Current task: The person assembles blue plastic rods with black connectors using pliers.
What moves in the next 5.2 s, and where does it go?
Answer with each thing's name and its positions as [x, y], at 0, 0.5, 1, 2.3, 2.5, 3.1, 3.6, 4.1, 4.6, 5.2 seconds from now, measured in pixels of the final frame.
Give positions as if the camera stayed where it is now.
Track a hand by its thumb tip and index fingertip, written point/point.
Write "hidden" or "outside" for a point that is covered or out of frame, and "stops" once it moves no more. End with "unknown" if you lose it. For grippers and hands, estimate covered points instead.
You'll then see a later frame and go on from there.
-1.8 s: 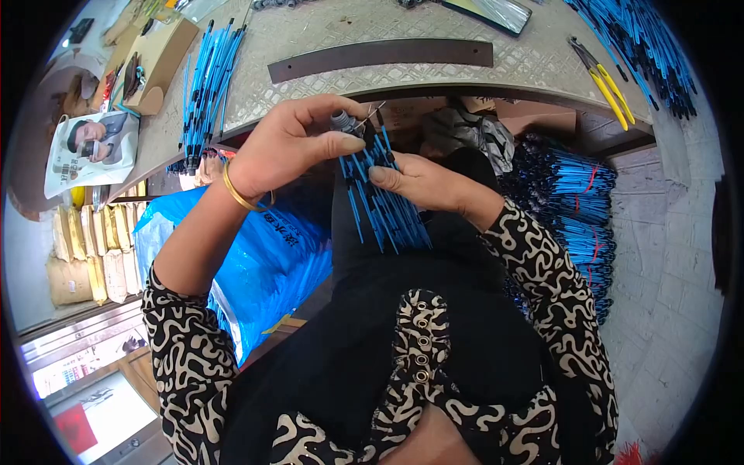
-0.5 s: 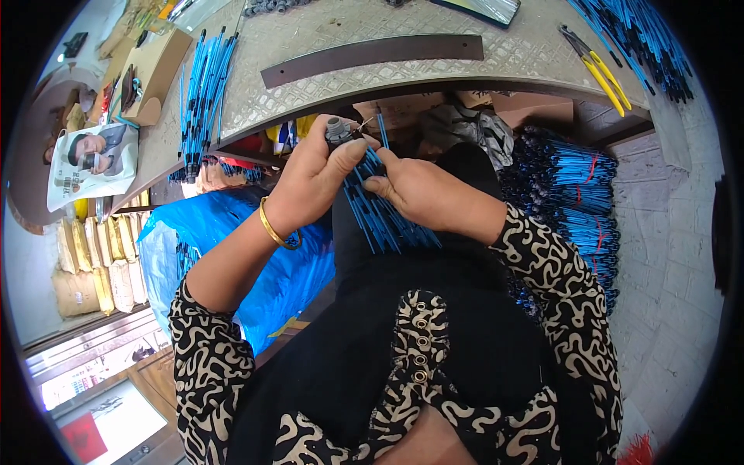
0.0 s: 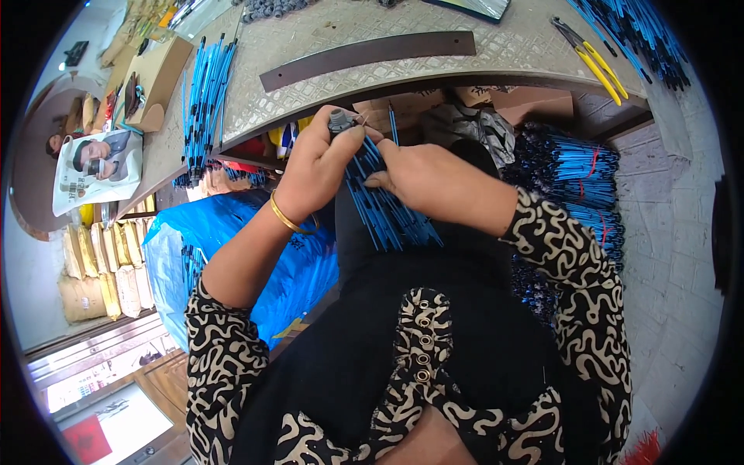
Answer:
bundle of blue umbrella ribs with gray hub: [372, 183] [366, 173] [368, 175] [372, 175] [373, 180] [370, 192] [379, 193] [382, 195] [381, 199] [359, 208]
left hand: [357, 131]/[361, 125] [331, 121]/[353, 115] [335, 123]/[358, 115] [351, 128]/[370, 116] [371, 143]/[371, 129] [377, 160]/[362, 143] [389, 160]/[369, 141] [392, 159]/[375, 145] [392, 153]/[377, 147] [375, 167]/[358, 160]
right hand: [373, 181]/[380, 153] [372, 159]/[371, 148] [378, 172]/[371, 159] [384, 167]/[389, 158] [390, 173]/[393, 162] [393, 192]/[394, 182] [403, 193]/[407, 186] [400, 192]/[402, 182] [402, 199]/[396, 183] [401, 186]/[397, 161]

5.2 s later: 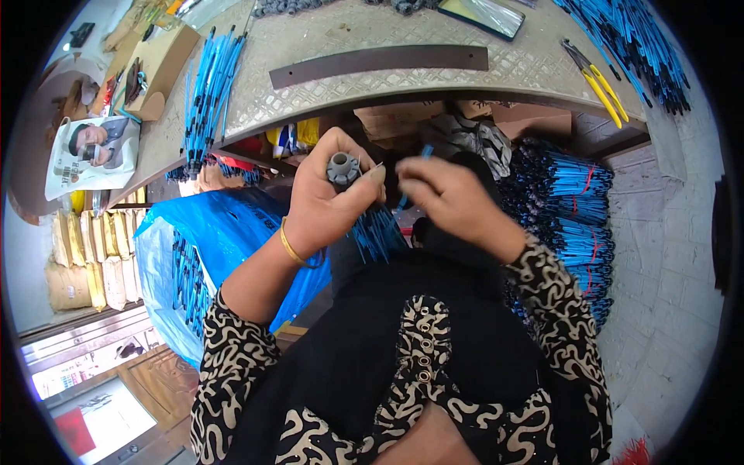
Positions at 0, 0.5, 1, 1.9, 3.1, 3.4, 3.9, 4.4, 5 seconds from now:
bundle of blue umbrella ribs with gray hub: [365, 214] [370, 188] [376, 176] [380, 177] [374, 187] [380, 203] [381, 204] [382, 201] [384, 186]
yellow-handled pliers: [594, 77] [594, 77] [594, 77] [594, 77] [478, 151] [473, 180] [472, 182] [472, 213] [476, 201]
left hand: [384, 174]/[367, 165] [392, 156]/[375, 119] [397, 143]/[378, 127] [404, 149]/[393, 133] [403, 157]/[384, 149] [403, 179]/[387, 167] [406, 188]/[391, 167] [415, 241]/[400, 174] [414, 203]/[382, 175]
right hand: [405, 194]/[402, 169] [382, 167]/[379, 131] [392, 128]/[405, 126] [406, 149]/[401, 128] [502, 172]/[488, 146] [499, 209]/[474, 193] [488, 222]/[496, 197] [481, 251]/[495, 236] [478, 239]/[492, 230]

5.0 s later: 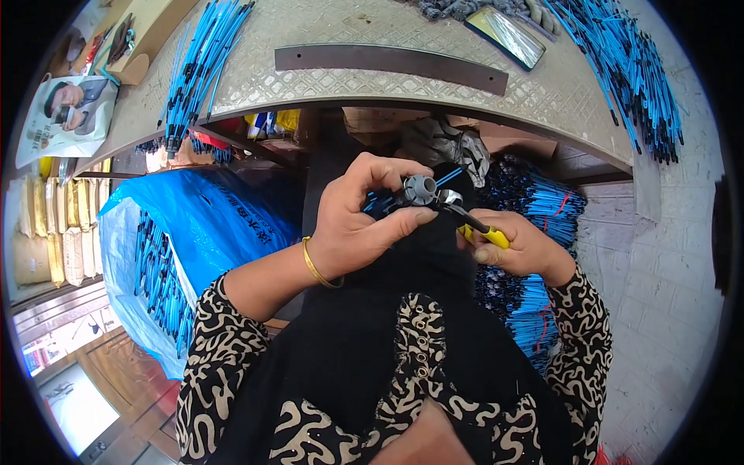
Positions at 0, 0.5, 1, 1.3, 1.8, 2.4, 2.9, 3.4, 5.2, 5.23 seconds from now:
bundle of blue umbrella ribs with gray hub: [393, 200] [387, 230] [382, 232] [383, 224] [369, 215] [377, 218] [376, 209] [386, 203] [396, 198] [396, 197]
yellow-handled pliers: [474, 223] [470, 242] [466, 239] [465, 236] [419, 227] [458, 249] [459, 232] [471, 215] [463, 218] [462, 221]
left hand: [419, 221]/[394, 189] [393, 201]/[405, 201] [381, 221]/[399, 203] [382, 250]/[408, 214] [399, 234]/[395, 197] [413, 244]/[415, 198] [403, 227]/[410, 187] [419, 217]/[424, 171] [425, 199]/[433, 166] [427, 202]/[435, 166]
right hand: [475, 262]/[484, 252] [468, 276]/[480, 261] [465, 277]/[478, 261] [463, 276]/[475, 260] [395, 242]/[393, 243] [465, 271]/[451, 286] [479, 259]/[425, 255] [482, 267]/[439, 240] [450, 247]/[433, 245] [454, 245]/[439, 250]

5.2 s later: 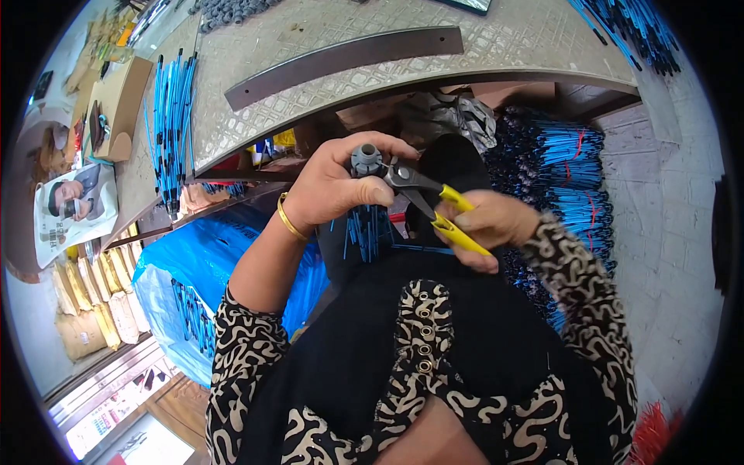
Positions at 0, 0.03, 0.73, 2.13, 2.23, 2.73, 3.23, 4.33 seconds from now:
bundle of blue umbrella ribs with gray hub: [367, 205] [367, 205] [369, 213] [342, 213] [335, 217] [337, 217] [340, 219] [342, 222]
yellow-handled pliers: [442, 206] [440, 210] [455, 197] [407, 168] [408, 174] [407, 191] [408, 198] [423, 189]
left hand: [394, 199]/[401, 157] [396, 202]/[403, 157] [407, 210]/[407, 176] [355, 206]/[360, 132] [350, 217]/[354, 137] [351, 210]/[355, 160] [355, 211]/[345, 166] [361, 221]/[364, 173]
right hand: [448, 233]/[432, 235] [451, 230]/[438, 238] [475, 212]/[478, 223] [428, 207]/[435, 185] [425, 217]/[430, 202] [425, 226]/[427, 222] [424, 233]/[427, 229] [438, 220]/[436, 210]

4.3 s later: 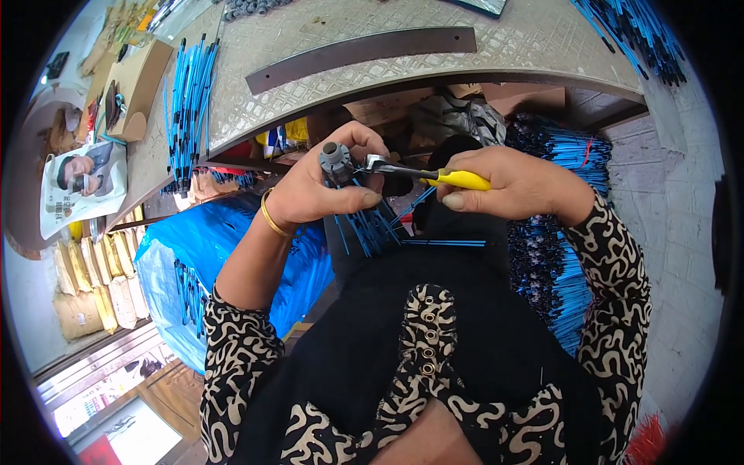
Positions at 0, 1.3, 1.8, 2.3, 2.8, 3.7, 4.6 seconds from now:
bundle of blue umbrella ribs with gray hub: [355, 202] [370, 206] [372, 199] [367, 191] [338, 183] [364, 180] [370, 195]
yellow-handled pliers: [437, 177] [428, 230] [428, 208] [434, 185] [376, 162] [442, 150] [462, 176]
left hand: [374, 203]/[380, 156] [413, 196]/[416, 161] [414, 171]/[419, 142] [408, 153]/[408, 126] [364, 161]/[368, 137] [386, 172]/[390, 139] [397, 201]/[410, 164]
right hand: [450, 207]/[448, 199] [475, 218]/[461, 232] [502, 202]/[466, 197] [487, 171]/[464, 144] [448, 204]/[424, 137] [468, 229]/[433, 222] [470, 196]/[473, 215]

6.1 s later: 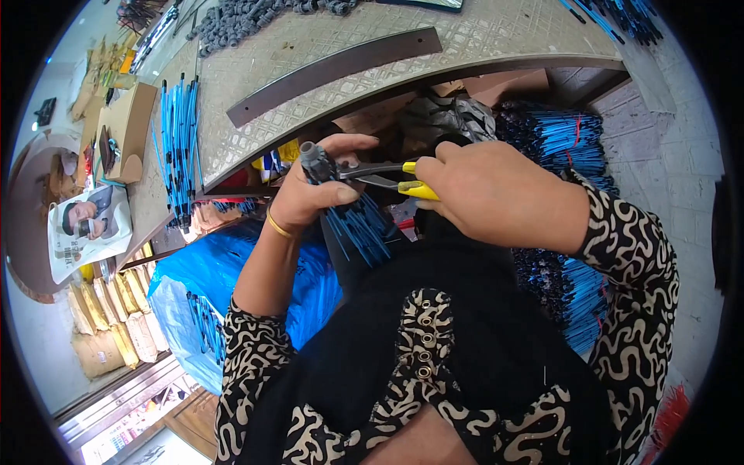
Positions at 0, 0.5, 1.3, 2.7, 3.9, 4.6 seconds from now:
bundle of blue umbrella ribs with gray hub: [342, 203] [343, 204] [309, 207] [360, 288] [350, 230] [366, 235]
yellow-handled pliers: [402, 178] [547, 44] stops
left hand: [362, 193]/[369, 143] [350, 199]/[374, 140] [265, 162]/[279, 119] [346, 259]/[340, 256] [333, 195]/[333, 203] [313, 206]/[306, 191]
right hand: [432, 209]/[437, 180] [554, 67]/[559, 51] [339, 183]/[336, 191] [388, 297]/[352, 247] [355, 224]/[347, 206] [363, 223]/[351, 216]

